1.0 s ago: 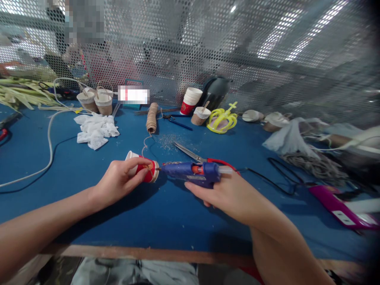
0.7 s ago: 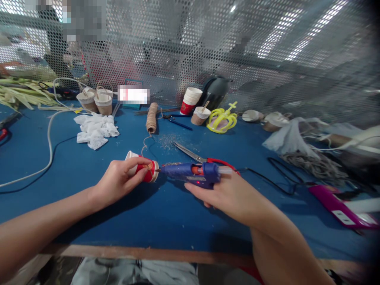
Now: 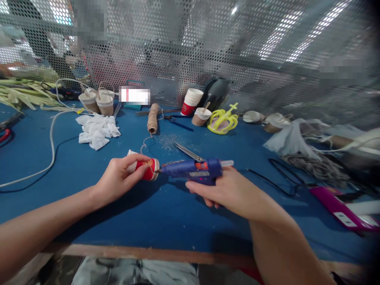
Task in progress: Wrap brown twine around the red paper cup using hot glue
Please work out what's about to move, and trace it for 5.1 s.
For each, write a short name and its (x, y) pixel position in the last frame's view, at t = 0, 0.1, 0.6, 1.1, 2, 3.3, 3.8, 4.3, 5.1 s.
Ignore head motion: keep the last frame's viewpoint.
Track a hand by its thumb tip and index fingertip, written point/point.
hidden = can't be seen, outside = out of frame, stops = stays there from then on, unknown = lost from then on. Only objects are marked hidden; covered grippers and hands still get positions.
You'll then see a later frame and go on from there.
red and white paper cup: (145, 167) (145, 165) (142, 160) (142, 158) (148, 169) (149, 177) (147, 176) (141, 164) (141, 160)
blue hot glue gun: (196, 171) (199, 164) (199, 138) (195, 128) (195, 137) stops
brown twine strand: (143, 146) (143, 146) (143, 146) (143, 146) (157, 145) (165, 152) (161, 153) (163, 148) (152, 150)
left hand: (145, 166)/(150, 162) (145, 165)/(149, 160) (142, 159)/(146, 155) (141, 159)/(146, 154) (146, 170)/(154, 160) (147, 180)/(155, 174) (146, 179)/(154, 173) (143, 157)/(145, 153) (142, 158)/(146, 153)
right hand: (186, 184)/(197, 193) (188, 179)/(193, 186) (194, 146)/(194, 151) (190, 126)/(193, 138) (152, 140)/(153, 146) (160, 151)/(160, 159) (157, 155)/(157, 162) (168, 143)/(168, 152) (152, 166)/(159, 166)

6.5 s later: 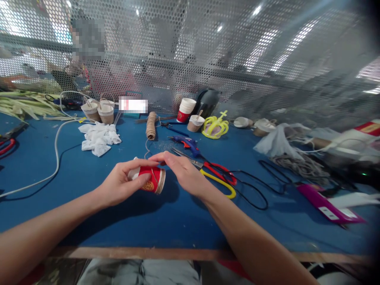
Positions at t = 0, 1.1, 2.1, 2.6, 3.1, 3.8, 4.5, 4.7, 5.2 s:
red and white paper cup: (149, 179) (137, 162) (131, 155) (131, 155) (133, 154) (155, 173) (153, 185) (153, 182) (151, 177)
brown twine strand: (148, 158) (142, 141) (142, 141) (142, 141) (142, 141) (159, 155) (144, 152) stops
left hand: (151, 174)/(158, 168) (140, 153)/(141, 148) (160, 178)/(146, 208) (150, 181)/(149, 190) (136, 147)/(136, 151) (158, 178)/(159, 186) (159, 168)/(158, 182) (158, 167)/(155, 180) (153, 169)/(151, 180)
right hand: (162, 153)/(148, 163) (189, 133)/(189, 143) (164, 222)/(154, 206) (187, 150)/(180, 144) (180, 141)/(181, 144) (172, 162)/(160, 157) (162, 168)/(149, 175) (163, 157)/(152, 167) (187, 143)/(188, 141)

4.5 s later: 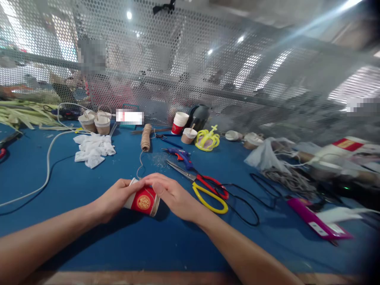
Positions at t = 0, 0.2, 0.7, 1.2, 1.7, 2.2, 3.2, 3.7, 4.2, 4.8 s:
red and white paper cup: (143, 199) (143, 196) (142, 190) (139, 188) stops
blue hot glue gun: (180, 155) (180, 155) (180, 155) (187, 163) (183, 181) (180, 185) (181, 187) (180, 192) (181, 186) (181, 186)
left hand: (150, 181)/(149, 196) (149, 180)/(146, 193) (145, 182)/(142, 193) (141, 179)/(140, 191) (139, 176)/(138, 186) (139, 175)/(138, 185) (139, 175)/(138, 185) (139, 175)/(138, 185) stops
right hand: (153, 182)/(140, 188) (154, 171)/(144, 180) (180, 155)/(181, 153) (178, 174)/(178, 174) (175, 192)/(185, 202) (174, 195)/(191, 208) (175, 195)/(178, 203) (176, 199)/(182, 208) (178, 192)/(175, 197) (177, 191)/(175, 196)

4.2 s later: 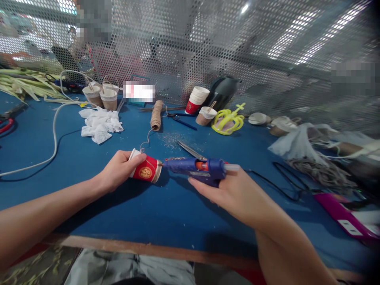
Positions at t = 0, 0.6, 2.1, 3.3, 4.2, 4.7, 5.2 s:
blue hot glue gun: (199, 169) (199, 169) (203, 170) (197, 181) (197, 166) stops
left hand: (149, 155)/(147, 165) (150, 156)/(147, 168) (150, 157)/(145, 170) (150, 159)/(147, 170) (150, 160)/(141, 173) (150, 160)/(140, 174) (150, 160)/(144, 174)
right hand: (193, 175)/(189, 180) (192, 174)/(190, 179) (198, 176)/(193, 185) (195, 186)/(191, 193) (191, 173)/(196, 187) (191, 174)/(209, 196) (192, 175)/(193, 184)

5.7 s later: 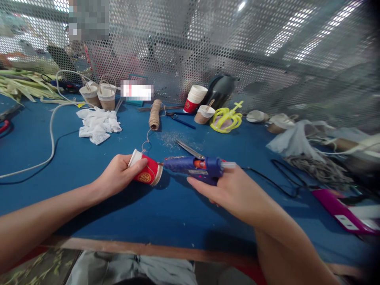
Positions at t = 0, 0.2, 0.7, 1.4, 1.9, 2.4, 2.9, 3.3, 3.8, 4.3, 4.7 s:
blue hot glue gun: (197, 167) (199, 169) (199, 169) (200, 168) (200, 171) (200, 176) (198, 182) (201, 172) (198, 167) (194, 166) (193, 165)
right hand: (191, 176)/(190, 182) (193, 176)/(192, 185) (194, 177)/(207, 194) (195, 177)/(193, 186) (196, 178)/(195, 189) (195, 184)/(197, 196) (193, 189)/(192, 196) (196, 180)/(199, 192) (190, 177)/(209, 194) (191, 175)/(201, 188) (189, 175)/(203, 188)

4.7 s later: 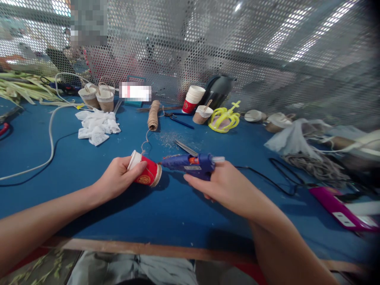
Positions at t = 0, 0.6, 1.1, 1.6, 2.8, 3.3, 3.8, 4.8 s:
red and white paper cup: (145, 170) (147, 168) (148, 170) (148, 170) (148, 176) stops
blue hot glue gun: (191, 165) (201, 130) (202, 133) (205, 138) stops
brown twine strand: (145, 143) (145, 143) (145, 143) (166, 146) (170, 152) (168, 153) (165, 155) (159, 154)
left hand: (147, 163)/(144, 175) (146, 166)/(149, 174) (148, 170)/(152, 179) (151, 165)/(150, 175) (152, 172)/(153, 180) (151, 176)/(151, 184) (150, 180)/(149, 190) (145, 181)/(146, 193)
right hand: (187, 174)/(201, 187) (196, 136)/(199, 143) (175, 134)/(177, 147) (166, 141)/(165, 142) (169, 146)/(171, 146) (166, 150)/(167, 151) (163, 155)/(163, 156) (158, 163)/(161, 163)

